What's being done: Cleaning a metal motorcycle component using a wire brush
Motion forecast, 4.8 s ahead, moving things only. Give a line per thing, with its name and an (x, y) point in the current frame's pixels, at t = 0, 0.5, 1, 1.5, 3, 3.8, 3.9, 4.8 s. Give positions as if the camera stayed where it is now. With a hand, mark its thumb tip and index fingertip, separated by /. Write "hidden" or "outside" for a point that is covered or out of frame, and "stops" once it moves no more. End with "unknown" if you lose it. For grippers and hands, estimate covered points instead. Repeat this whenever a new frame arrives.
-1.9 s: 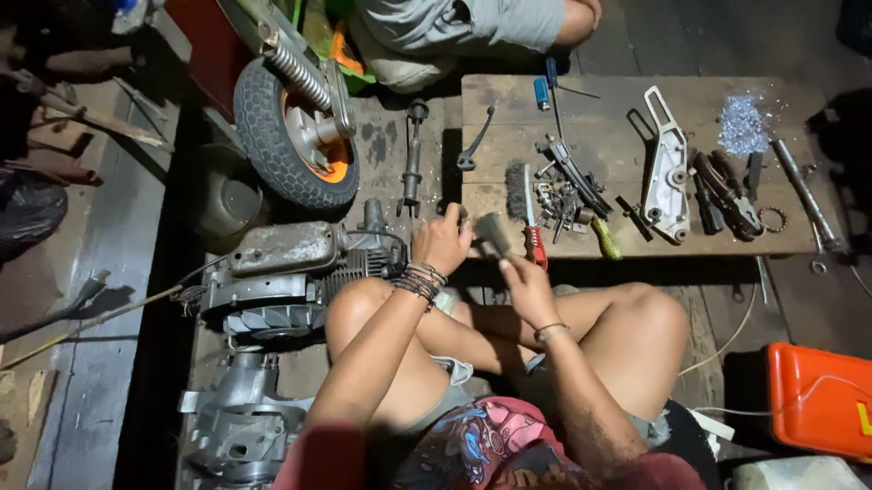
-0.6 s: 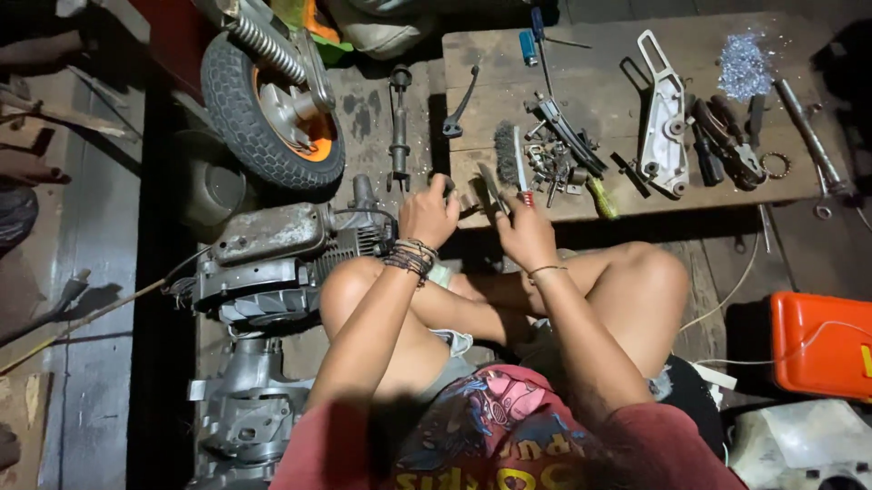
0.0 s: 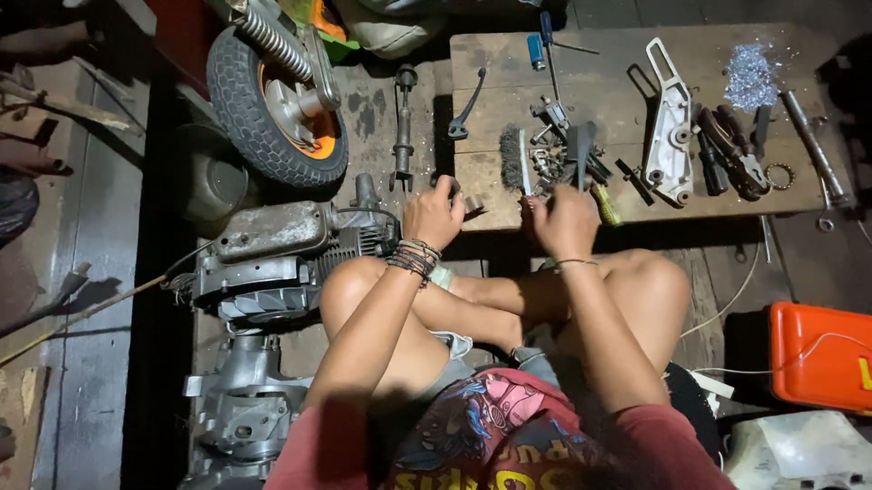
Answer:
wire brush with red handle: (519, 166) (507, 176) (493, 196) (488, 198) (494, 190) (501, 188) (497, 184) (490, 180)
right hand: (532, 203)/(552, 198) (524, 211)/(531, 201) (503, 246)/(504, 201) (505, 244)/(499, 202) (505, 225)/(507, 188) (510, 222)/(512, 189) (504, 223)/(507, 185) (503, 220)/(504, 181)

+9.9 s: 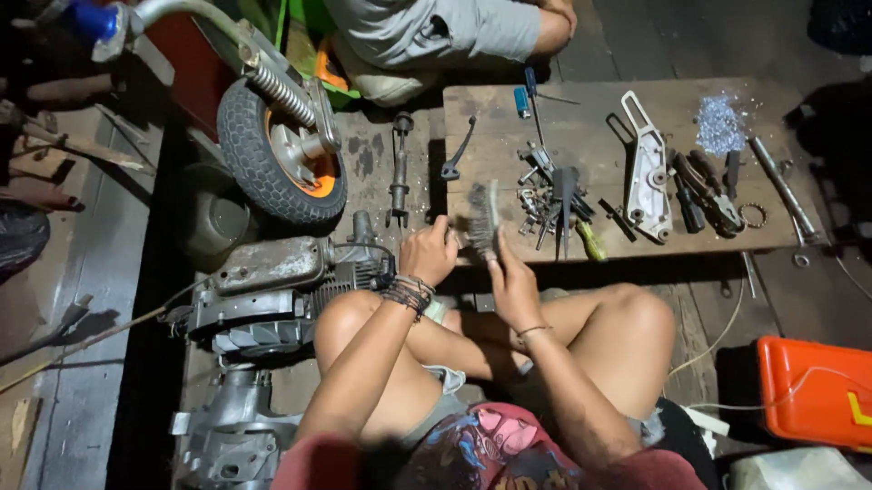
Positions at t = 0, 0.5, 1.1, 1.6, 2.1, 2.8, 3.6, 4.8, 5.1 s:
right hand: (490, 263)/(496, 227) (493, 263)/(498, 239) (494, 261)/(498, 228) (494, 252)/(500, 211) (495, 263)/(499, 230) (497, 265)/(500, 237) (498, 266)/(505, 230) (503, 266)/(509, 235) (507, 266)/(514, 232)

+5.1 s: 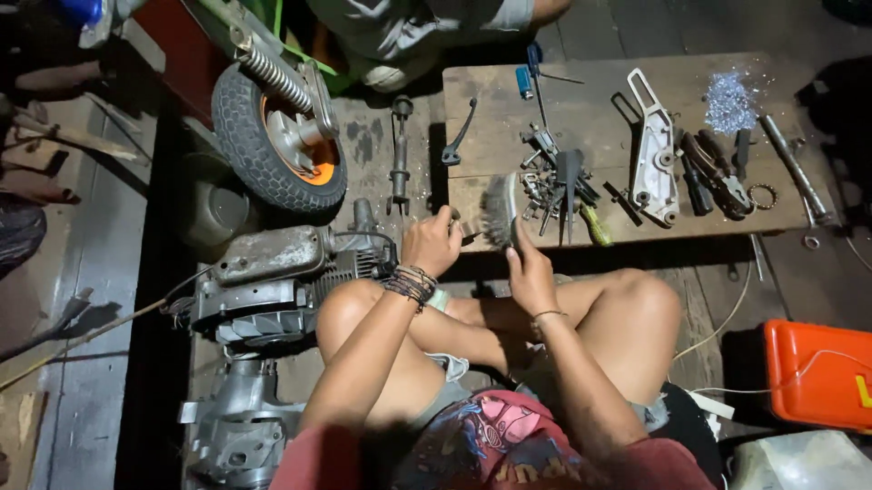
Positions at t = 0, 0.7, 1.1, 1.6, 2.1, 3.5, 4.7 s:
wire brush with red handle: (503, 211) (506, 208) (491, 214) (502, 211) (484, 214) (493, 209) (495, 221)
right hand: (510, 253)/(517, 218) (513, 250)/(518, 213) (498, 258)/(503, 222) (512, 250)/(519, 214) (490, 257)/(495, 225) (499, 254)/(505, 227) (499, 260)/(505, 238)

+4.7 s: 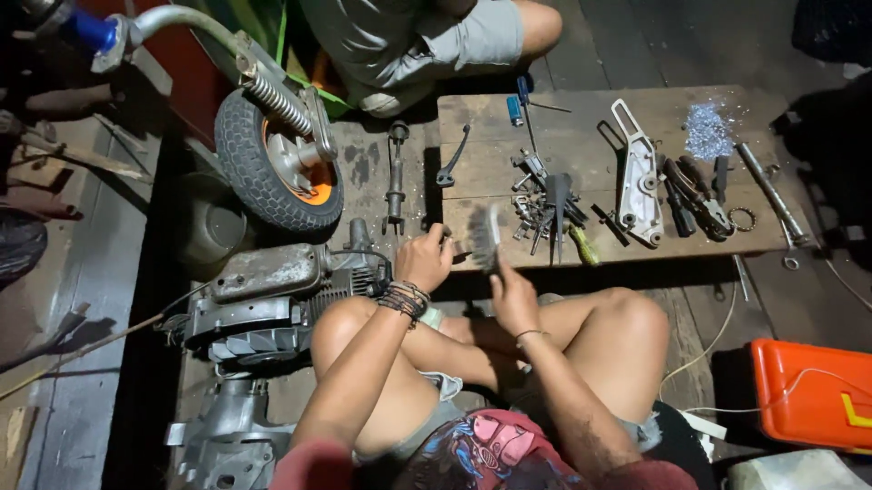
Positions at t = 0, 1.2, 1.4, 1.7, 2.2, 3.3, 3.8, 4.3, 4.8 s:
wire brush with red handle: (486, 241) (499, 232) (480, 234) (479, 231) (482, 239) (484, 242) (479, 215) (485, 230) (489, 227)
right hand: (490, 278)/(496, 257) (505, 273)/(515, 239) (485, 277)/(493, 243) (485, 275)/(491, 245) (491, 279)/(496, 245) (493, 278)/(497, 249) (486, 266)/(493, 229) (490, 275)/(496, 243) (490, 272)/(499, 239)

